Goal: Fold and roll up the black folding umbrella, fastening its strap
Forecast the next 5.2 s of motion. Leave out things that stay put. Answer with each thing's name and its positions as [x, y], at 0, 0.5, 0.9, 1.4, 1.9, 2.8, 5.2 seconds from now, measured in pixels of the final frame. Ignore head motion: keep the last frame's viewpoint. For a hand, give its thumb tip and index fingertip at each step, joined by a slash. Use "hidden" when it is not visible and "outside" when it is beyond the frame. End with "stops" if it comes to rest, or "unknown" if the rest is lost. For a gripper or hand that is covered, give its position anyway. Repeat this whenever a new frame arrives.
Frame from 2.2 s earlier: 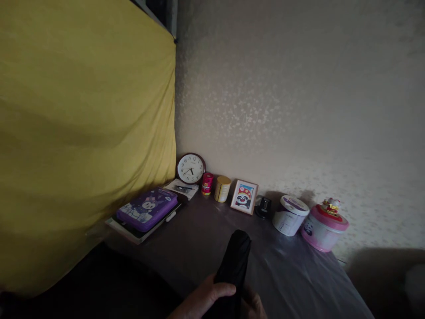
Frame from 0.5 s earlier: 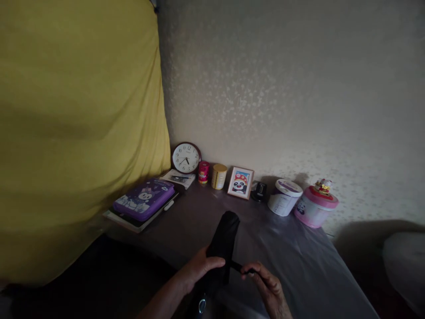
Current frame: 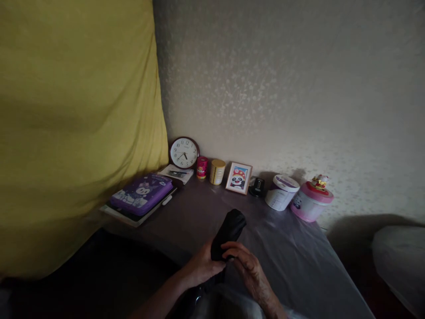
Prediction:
black folding umbrella: [221, 248] [223, 249] [222, 252] [228, 260] [225, 257] [220, 250] [219, 246]
left hand: [227, 263]/[228, 243] [226, 266]/[228, 243] [229, 268]/[230, 252] [232, 275]/[234, 264] [228, 262]/[225, 255] [222, 253]/[219, 252] unknown
right hand: [232, 257]/[223, 258] [225, 252]/[220, 250] [229, 247]/[226, 245] [243, 232]/[234, 232] [248, 230]/[247, 226] [243, 243]/[240, 239] [236, 236]/[234, 234]

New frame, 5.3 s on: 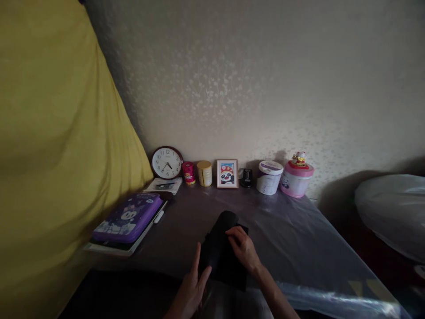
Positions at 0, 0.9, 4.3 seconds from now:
black folding umbrella: [220, 247] hidden [234, 247]
right hand: [231, 236]/[226, 234] [271, 240]/[267, 236] [260, 246]/[257, 249]

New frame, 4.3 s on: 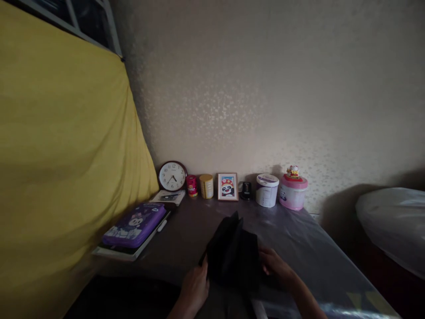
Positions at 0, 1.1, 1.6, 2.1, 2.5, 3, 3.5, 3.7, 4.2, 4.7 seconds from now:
left hand: [205, 283]/[207, 254] [220, 287]/[217, 257] unknown
right hand: [256, 254]/[253, 257] [241, 219]/[235, 212] [230, 215]/[229, 218] [232, 225]/[227, 221] [220, 242]/[217, 239] [227, 224]/[227, 228] [263, 227]/[258, 223] [264, 242]/[255, 235] [247, 232]/[241, 232] [224, 230]/[219, 228]

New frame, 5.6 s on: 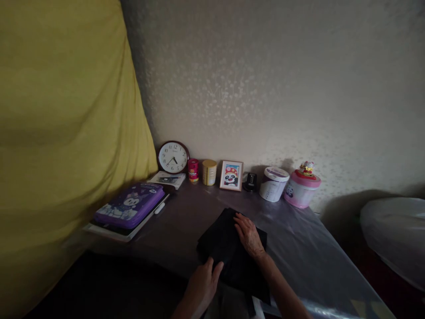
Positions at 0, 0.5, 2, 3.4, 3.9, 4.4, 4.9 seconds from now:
left hand: [221, 263]/[217, 263] [215, 264]/[204, 249] [222, 270]/[219, 248] [227, 276]/[223, 250] [229, 266]/[221, 255] [220, 258]/[221, 259] [217, 261]/[217, 254]
right hand: [237, 226]/[233, 220] [230, 228]/[225, 221] [227, 217]/[223, 219] [259, 232]/[252, 229] [234, 217]/[229, 216] [237, 244]/[232, 240] [229, 234]/[224, 226]

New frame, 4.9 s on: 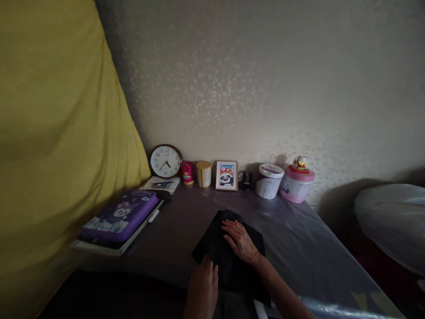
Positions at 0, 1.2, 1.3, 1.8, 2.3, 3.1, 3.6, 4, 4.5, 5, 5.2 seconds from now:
left hand: [215, 267]/[215, 259] [213, 267]/[215, 253] [213, 266]/[216, 252] [213, 267]/[214, 253] [212, 266]/[213, 253] [204, 278]/[214, 267] [213, 277]/[209, 258] [216, 283]/[207, 259] [211, 288]/[207, 258] [211, 287]/[209, 258] [210, 288]/[209, 262]
right hand: [226, 236]/[221, 229] [237, 218]/[233, 215] [248, 222]/[242, 218] [271, 260]/[261, 249] [263, 255]/[255, 251] [221, 227]/[214, 226] [215, 226]/[211, 227] [214, 226]/[210, 228] [217, 225]/[212, 228] [218, 224]/[214, 227] [213, 227]/[209, 228]

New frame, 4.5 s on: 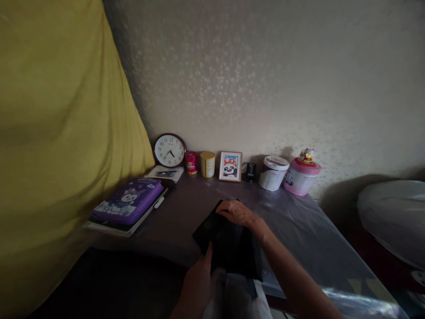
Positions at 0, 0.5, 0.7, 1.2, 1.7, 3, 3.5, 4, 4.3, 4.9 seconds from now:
black folding umbrella: [228, 240] [229, 241] [229, 240] [228, 240] [228, 240] hidden [239, 238] [232, 237] [236, 239] [232, 240]
right hand: [221, 213]/[216, 215] [222, 212]/[218, 214] [217, 214]/[213, 216] [213, 218]/[211, 220] [226, 215]/[222, 214] unknown

